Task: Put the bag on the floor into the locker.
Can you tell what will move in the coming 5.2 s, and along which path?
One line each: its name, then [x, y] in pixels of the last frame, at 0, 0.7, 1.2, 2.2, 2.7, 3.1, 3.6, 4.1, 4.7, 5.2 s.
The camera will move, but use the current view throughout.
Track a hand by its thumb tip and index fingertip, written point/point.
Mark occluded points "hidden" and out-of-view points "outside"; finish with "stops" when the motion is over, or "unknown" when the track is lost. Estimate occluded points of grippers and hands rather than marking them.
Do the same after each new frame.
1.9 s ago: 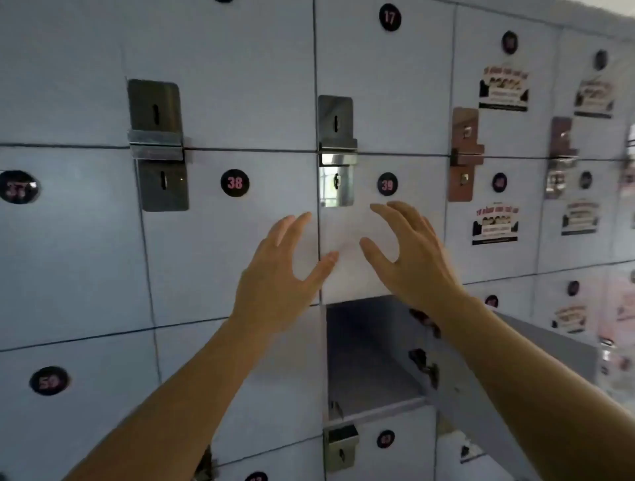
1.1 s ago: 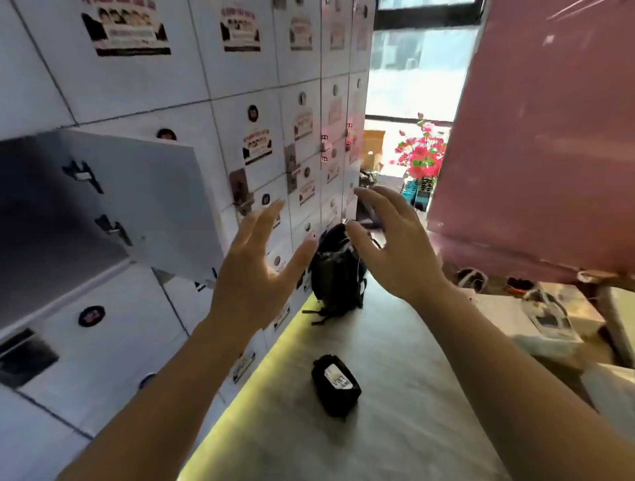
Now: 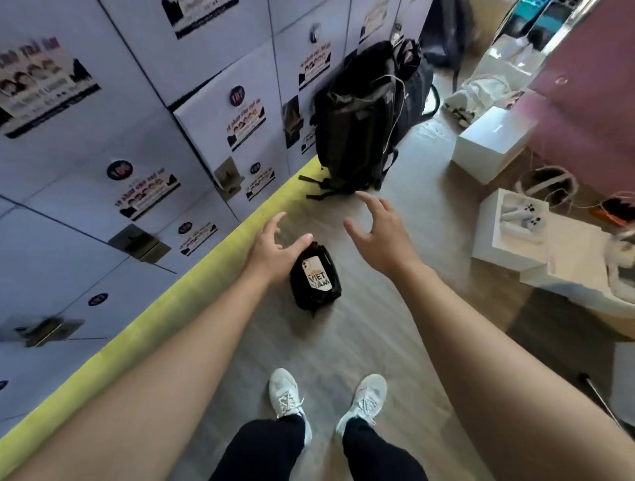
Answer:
small black bag with a phone on top: [316, 278] [316, 278] [312, 277] hidden hidden hidden hidden hidden outside hidden
left hand: [310, 231]/[285, 208] [316, 254]/[295, 239] [313, 261]/[301, 248] unknown
right hand: [346, 218]/[356, 192] [326, 272]/[344, 272] [324, 269]/[334, 273] unknown

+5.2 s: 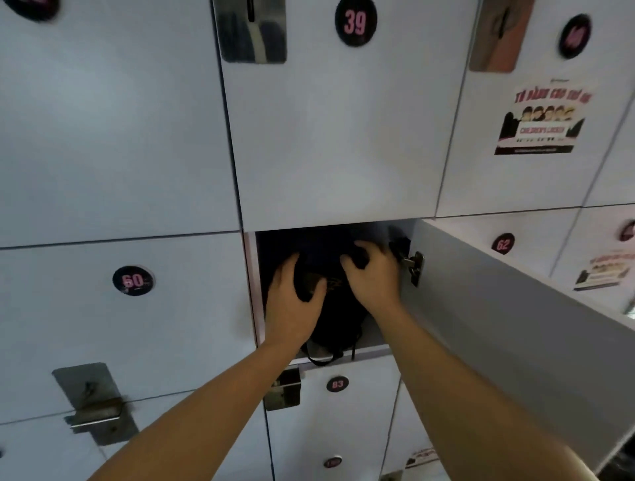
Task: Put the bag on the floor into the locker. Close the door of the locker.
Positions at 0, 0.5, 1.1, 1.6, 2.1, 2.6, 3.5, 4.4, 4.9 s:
white locker door number 61: [511, 332] [511, 332] [511, 332] [443, 376] [349, 340] [337, 308] [331, 312] [342, 302] [342, 302]
left hand: [324, 279]/[298, 250] [271, 291]/[239, 231] [223, 310]/[202, 209] [220, 309]/[204, 213] [221, 310]/[205, 217] [224, 304]/[202, 214] [261, 287]/[229, 201] [263, 272]/[249, 195] [259, 269]/[219, 187]
right hand: [341, 256]/[352, 245] [287, 258]/[323, 217] [386, 257]/[418, 209] [383, 278]/[421, 249] [306, 256]/[325, 242] [264, 298]/[285, 257] [295, 266]/[284, 213] [302, 262]/[315, 194] [281, 243]/[300, 179]

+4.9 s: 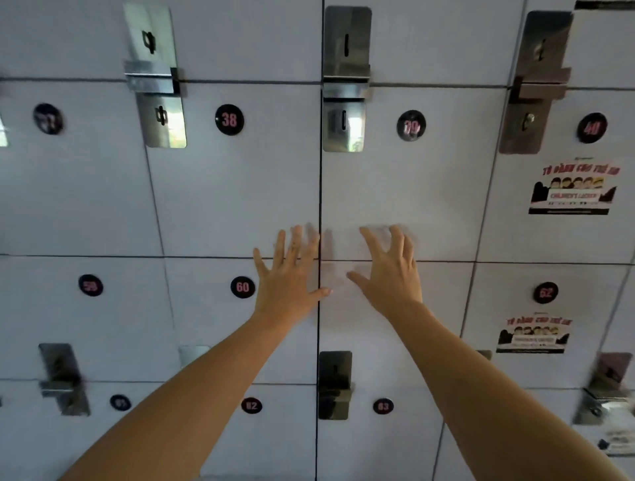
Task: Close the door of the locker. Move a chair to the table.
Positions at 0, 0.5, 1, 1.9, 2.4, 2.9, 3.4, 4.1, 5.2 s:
left hand: [332, 286]/[313, 228] [213, 280]/[167, 216] outside unknown
right hand: [348, 270]/[366, 226] [235, 232]/[258, 188] outside unknown

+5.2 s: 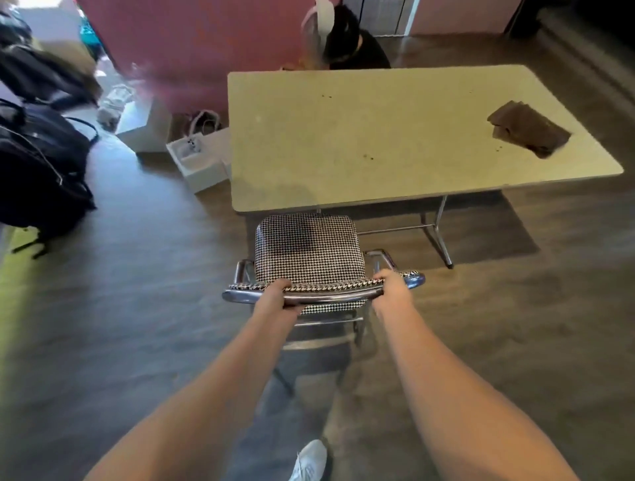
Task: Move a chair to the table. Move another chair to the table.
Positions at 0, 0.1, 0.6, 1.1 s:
houndstooth metal folding chair: [316, 273] [316, 267] [308, 257] [264, 281]
left hand: [294, 285]/[291, 287] [296, 280]/[295, 281] [305, 262]/[304, 272] [389, 217]/[380, 172]
right hand: [368, 279]/[374, 278] [366, 274]/[369, 270] [368, 244]/[371, 252] [470, 262]/[537, 241]

